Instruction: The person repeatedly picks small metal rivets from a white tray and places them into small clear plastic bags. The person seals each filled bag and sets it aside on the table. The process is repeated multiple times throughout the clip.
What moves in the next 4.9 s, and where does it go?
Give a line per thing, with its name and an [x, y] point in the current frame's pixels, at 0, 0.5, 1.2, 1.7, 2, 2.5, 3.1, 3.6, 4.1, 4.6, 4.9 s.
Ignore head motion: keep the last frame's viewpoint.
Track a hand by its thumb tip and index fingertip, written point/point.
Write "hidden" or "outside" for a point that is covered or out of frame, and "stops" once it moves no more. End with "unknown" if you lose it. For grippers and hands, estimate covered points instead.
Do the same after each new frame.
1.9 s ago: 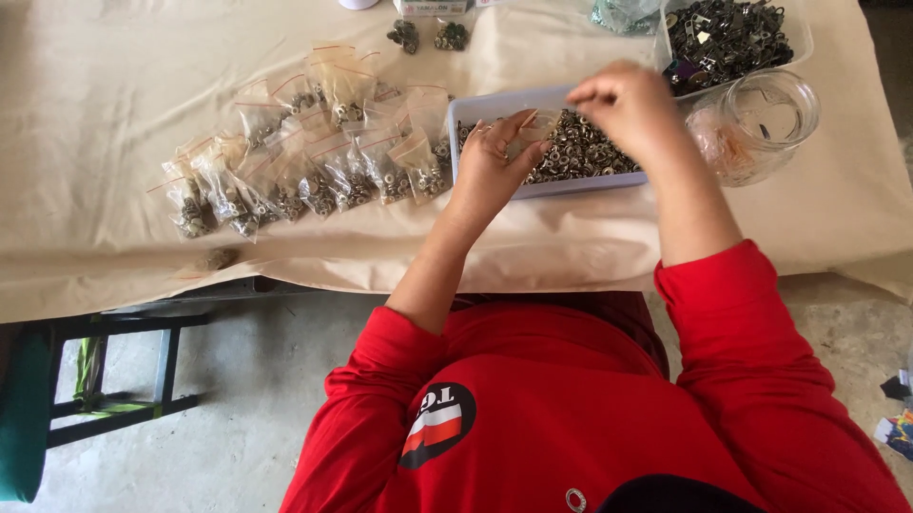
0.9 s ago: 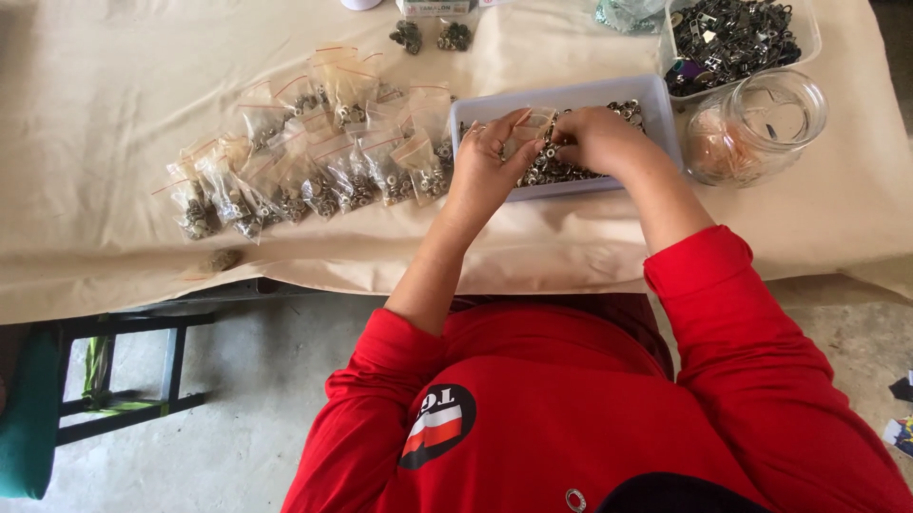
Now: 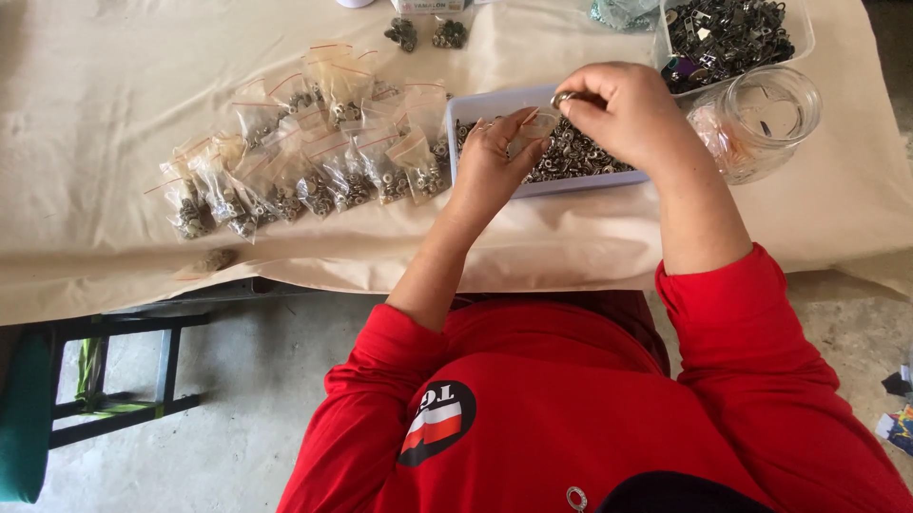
small clear zip bag: [531, 131] [530, 131] [527, 129] [525, 130] [529, 132] [530, 132] [531, 133] [534, 132] [546, 134] [542, 156] [544, 166]
pinch of metal rivets: hidden hidden hidden hidden [585, 85] [564, 106] [563, 104] hidden hidden hidden hidden
left hand: [545, 142]/[536, 110] [547, 142]/[537, 110] [541, 141]/[530, 109] [539, 141]/[526, 109] [545, 143]/[535, 113] [548, 144]/[543, 114] [548, 143]/[542, 113] [547, 147]/[543, 113] [543, 153]/[538, 96] [552, 183]/[559, 131] [547, 190]/[561, 166]
right hand: [564, 105]/[555, 98] [567, 104]/[556, 86] [570, 104]/[563, 97] [573, 131]/[568, 123] [579, 93]/[572, 81] [565, 110]/[550, 99] [558, 109]/[550, 98] [550, 122]/[543, 102] [567, 126]/[562, 123] [547, 149]/[558, 137] [551, 160]/[569, 160]

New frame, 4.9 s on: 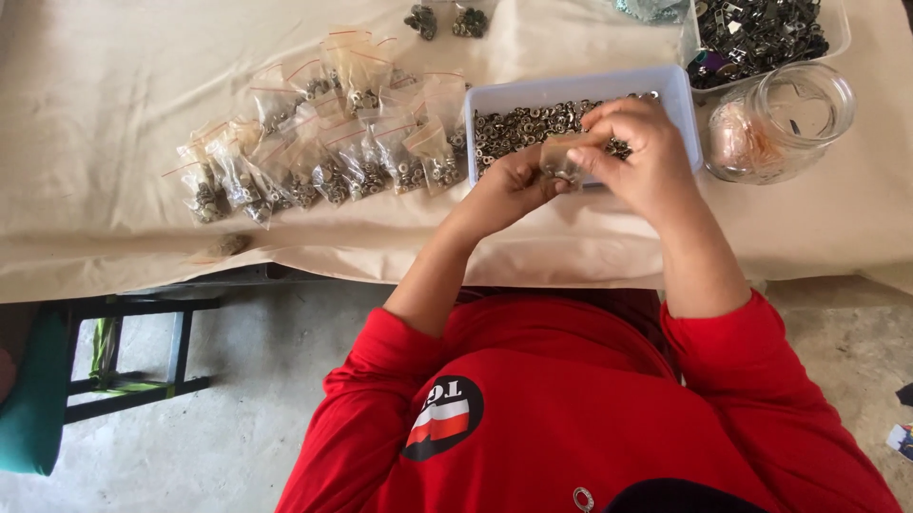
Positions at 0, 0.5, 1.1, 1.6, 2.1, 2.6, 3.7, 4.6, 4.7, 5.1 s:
small clear zip bag: [565, 158] [419, 127] [434, 138] [443, 144] stops
small clear zip bag: hidden hidden hidden hidden hidden [814, 99] [587, 219] [569, 234] [569, 234] [550, 245]
left hand: [566, 183]/[583, 159] [428, 153]/[426, 151] [448, 161]/[427, 119] [453, 166]/[408, 114] [446, 161]/[407, 112] [460, 167]/[406, 115] [551, 222]/[553, 166] [575, 234]/[580, 218] [574, 235]/[588, 225] [560, 256]/[580, 225]
right hand: [572, 151]/[591, 152] [632, 176]/[639, 148] [657, 184]/[661, 159] [810, 103]/[792, 98] [806, 118]/[779, 132] [843, 71]/[845, 70] [625, 195]/[620, 194] [579, 233]/[572, 223] [580, 231]/[575, 224] [561, 254]/[586, 273]

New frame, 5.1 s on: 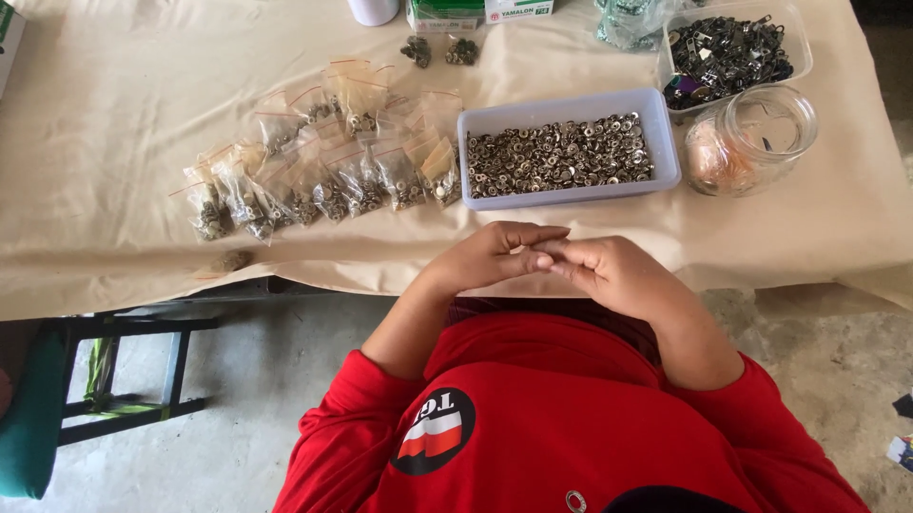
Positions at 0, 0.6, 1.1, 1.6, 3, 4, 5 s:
small clear zip bag: [542, 254] [520, 276] [519, 183] [532, 125] [542, 135] stops
handful of metal rivets: hidden hidden hidden hidden [582, 119] [580, 112] [593, 103]
left hand: [551, 263]/[570, 235] [540, 294]/[565, 260] [534, 209]/[536, 161] [559, 137]/[535, 96] [564, 148]/[548, 106] [571, 139]/[552, 102] [566, 138]/[550, 102]
right hand: [553, 262]/[576, 280] [551, 277]/[532, 269] [557, 186]/[533, 148] [564, 149]/[564, 138] [567, 105]/[563, 97] [565, 100]/[559, 98] [584, 84]/[578, 74]

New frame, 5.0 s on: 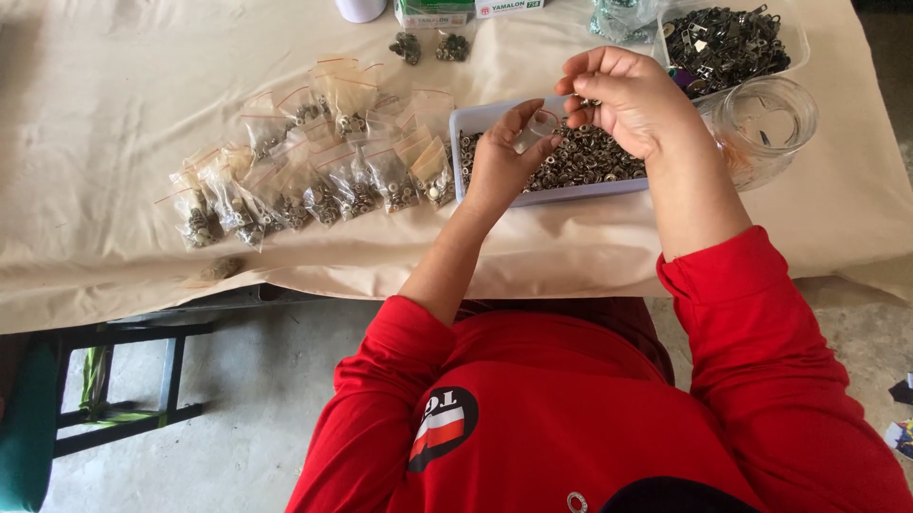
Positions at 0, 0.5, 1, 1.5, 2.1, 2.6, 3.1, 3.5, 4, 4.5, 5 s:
small clear zip bag: [536, 130] [538, 132] [539, 131] [541, 131] [540, 130] [540, 130] [517, 117] [511, 120] [516, 127] [522, 131] [533, 131]
left hand: [558, 139]/[541, 102] [561, 140]/[546, 106] [562, 139]/[547, 108] [561, 139]/[547, 106] [562, 141]/[547, 106] [561, 140]/[547, 105] [539, 124]/[523, 92] [532, 128]/[516, 97] [538, 134]/[523, 103] [544, 136]/[530, 106] [555, 139]/[540, 106]
right hand: [575, 85]/[569, 75] [576, 102]/[549, 95] [574, 100]/[550, 95] [578, 102]/[547, 93] [569, 106]/[539, 98] [568, 112]/[530, 100] [567, 133]/[547, 119] [553, 164]/[542, 165] [580, 102]/[581, 107] [584, 111]/[577, 102] [560, 105]/[548, 105]

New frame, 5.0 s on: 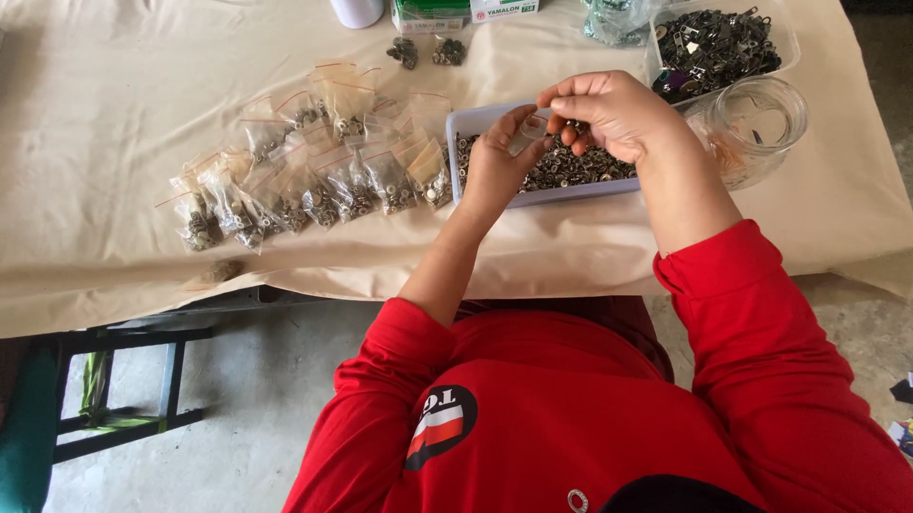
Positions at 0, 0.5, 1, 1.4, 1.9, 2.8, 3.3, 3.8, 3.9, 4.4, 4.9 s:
handful of metal rivets: [576, 127] [579, 124] [581, 109] [577, 116] [579, 110] [585, 121] [575, 97] [565, 104] [569, 98] hidden hidden
right hand: [553, 107]/[541, 107] [554, 104]/[539, 103] [577, 87]/[566, 81] [563, 95]/[548, 96] [577, 95]/[562, 84] [563, 100]/[551, 101] [569, 98]/[559, 79] [563, 115]/[539, 101] [555, 105]/[545, 94] [559, 106]/[535, 102] [556, 98]/[543, 85]

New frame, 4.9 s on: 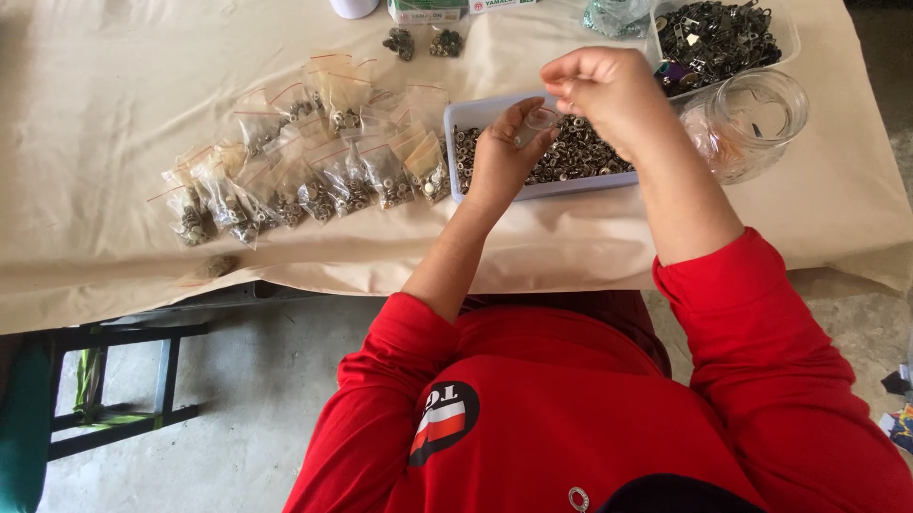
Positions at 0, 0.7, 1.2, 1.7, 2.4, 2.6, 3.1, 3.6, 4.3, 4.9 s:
small clear zip bag: [534, 125] [532, 125] [499, 112] [493, 117] [503, 123] [502, 123] [520, 124] [520, 122] [519, 121] [508, 111]
left hand: [554, 131]/[542, 103] [552, 132]/[538, 100] [520, 116]/[504, 87] [514, 122]/[498, 102] [526, 132]/[510, 97] [525, 131]/[509, 98] [537, 131]/[525, 96] [541, 131]/[527, 97] [542, 128]/[533, 95] [530, 119]/[514, 85]
right hand: [556, 88]/[543, 76] [560, 105]/[530, 95] [523, 236]/[495, 236] [499, 233]/[500, 232] [554, 162]/[556, 142] [554, 155]/[554, 145] [546, 96]/[550, 91] [542, 91]/[546, 87] [533, 104]/[528, 99] [552, 170]/[556, 154]

